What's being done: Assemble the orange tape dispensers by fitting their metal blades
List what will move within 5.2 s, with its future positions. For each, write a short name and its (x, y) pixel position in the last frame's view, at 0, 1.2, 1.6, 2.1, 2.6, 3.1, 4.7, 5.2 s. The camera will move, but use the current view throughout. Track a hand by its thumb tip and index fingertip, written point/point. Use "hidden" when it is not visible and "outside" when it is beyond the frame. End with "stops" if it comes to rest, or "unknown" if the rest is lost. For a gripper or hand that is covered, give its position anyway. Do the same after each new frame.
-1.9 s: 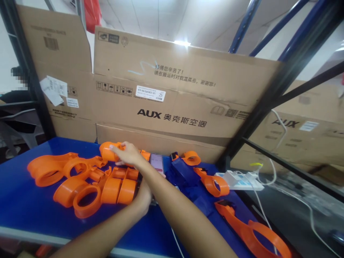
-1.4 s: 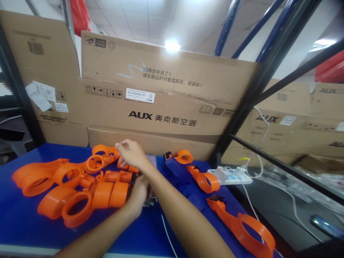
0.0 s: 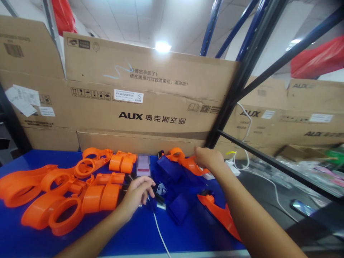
orange tape dispenser: (195, 166) (141, 192) (143, 194) (141, 194) (144, 195) (143, 195) hidden hidden
left hand: (152, 178)/(154, 184) (138, 168)/(141, 168) (141, 169)/(142, 169) (141, 169)/(142, 170) (142, 169)/(144, 167) (141, 168)/(142, 166) unknown
right hand: (200, 159)/(197, 155) (152, 167)/(153, 174) (152, 175)/(153, 178) (153, 177)/(152, 180) (152, 175)/(155, 180) (152, 174)/(155, 180) (156, 171)/(152, 168) (188, 181)/(186, 176)

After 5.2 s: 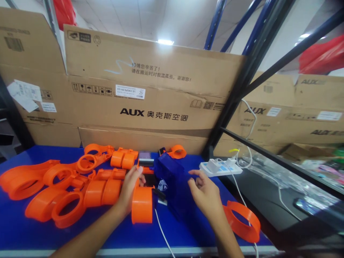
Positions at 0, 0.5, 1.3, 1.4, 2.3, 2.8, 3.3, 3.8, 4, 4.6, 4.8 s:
orange tape dispenser: hidden (142, 196) (148, 189) (149, 190) (148, 198) (146, 191) (149, 196) (149, 197) (147, 198) (150, 201) (142, 204)
dark metal blade: hidden (146, 163) (145, 160) (146, 161) (149, 167) (148, 161) (146, 165) (146, 166) (145, 166) (148, 169) (149, 168)
right hand: (189, 177)/(187, 173) (189, 186)/(189, 188) (152, 166)/(150, 156) (153, 167)/(151, 158) (156, 174)/(153, 167) (155, 170)/(151, 160) (156, 174)/(150, 162) (155, 176)/(150, 164) (156, 174)/(152, 165) (158, 176)/(154, 171) (164, 168)/(159, 168)

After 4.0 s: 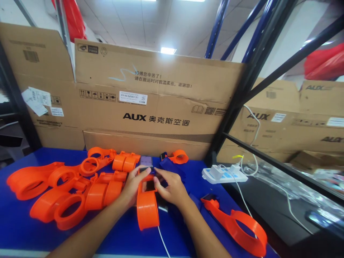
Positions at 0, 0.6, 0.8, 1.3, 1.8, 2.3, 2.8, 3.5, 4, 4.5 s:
orange tape dispenser: (147, 202) (151, 206) (143, 209) (148, 202) (150, 205) (151, 207) (135, 197) (138, 202) (146, 203) (150, 207)
dark metal blade: (146, 170) (149, 173) (150, 172) (146, 169) (147, 170) (149, 172) (158, 167) hidden hidden hidden
left hand: (150, 168)/(151, 170) (152, 172)/(153, 173) (152, 172)/(153, 173) (148, 168)/(149, 172) (150, 170)/(151, 171) (152, 171)/(153, 173) (126, 159)/(140, 171) (133, 162)/(145, 170) (144, 167)/(147, 169) (156, 176)/(155, 173)
right hand: (157, 178)/(153, 168) (158, 180)/(154, 175) (165, 172)/(160, 173) (168, 177)/(164, 175) (169, 177)/(163, 174) (162, 175)/(157, 167) (159, 172)/(158, 166) (146, 188)/(142, 185) (158, 171)/(154, 169) (157, 170)/(156, 171)

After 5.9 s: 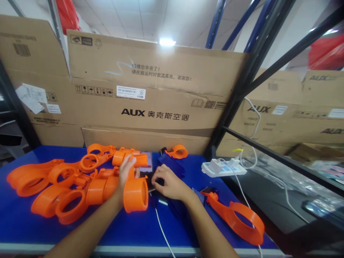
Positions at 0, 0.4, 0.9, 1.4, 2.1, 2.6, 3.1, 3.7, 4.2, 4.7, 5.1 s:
orange tape dispenser: (135, 186) (145, 179) (164, 158) (196, 164) (182, 167) stops
orange tape dispenser: (177, 152) (177, 152) (177, 152) (177, 152) (177, 152) (170, 149) (172, 147) (174, 136) (143, 153) (143, 176) (144, 177)
left hand: (137, 158)/(135, 162) (139, 157)/(138, 156) (144, 159)/(140, 152) (146, 162)/(142, 154) (159, 174)/(160, 176) (164, 182)/(165, 185) (168, 192)/(168, 195) (162, 180)/(163, 179) (143, 159)/(141, 153) (137, 158)/(137, 158) (139, 159)/(138, 159)
right hand: (154, 181)/(154, 184) (154, 185)/(149, 164) (175, 157)/(171, 148) (194, 156)/(196, 157) (186, 150)/(187, 146) (174, 147)/(183, 145) (178, 144)/(188, 142) (182, 134)/(191, 132) (157, 154)/(163, 146) (163, 167)/(162, 165) (168, 163)/(168, 164)

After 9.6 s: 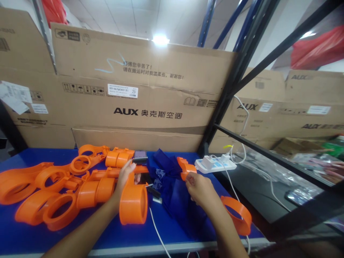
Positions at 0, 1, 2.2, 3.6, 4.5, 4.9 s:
orange tape dispenser: (133, 196) (135, 196) (143, 192) (143, 195) (142, 193) (147, 197)
left hand: (137, 163)/(137, 169) (138, 163)/(139, 166) (143, 163)/(144, 164) (147, 166)/(145, 167) (141, 161)/(142, 165) (146, 165)/(147, 166)
right hand: (188, 179)/(186, 181) (177, 209)/(179, 205) (149, 167)/(148, 159) (152, 173)/(147, 164) (152, 171)/(148, 158) (152, 176)/(147, 161)

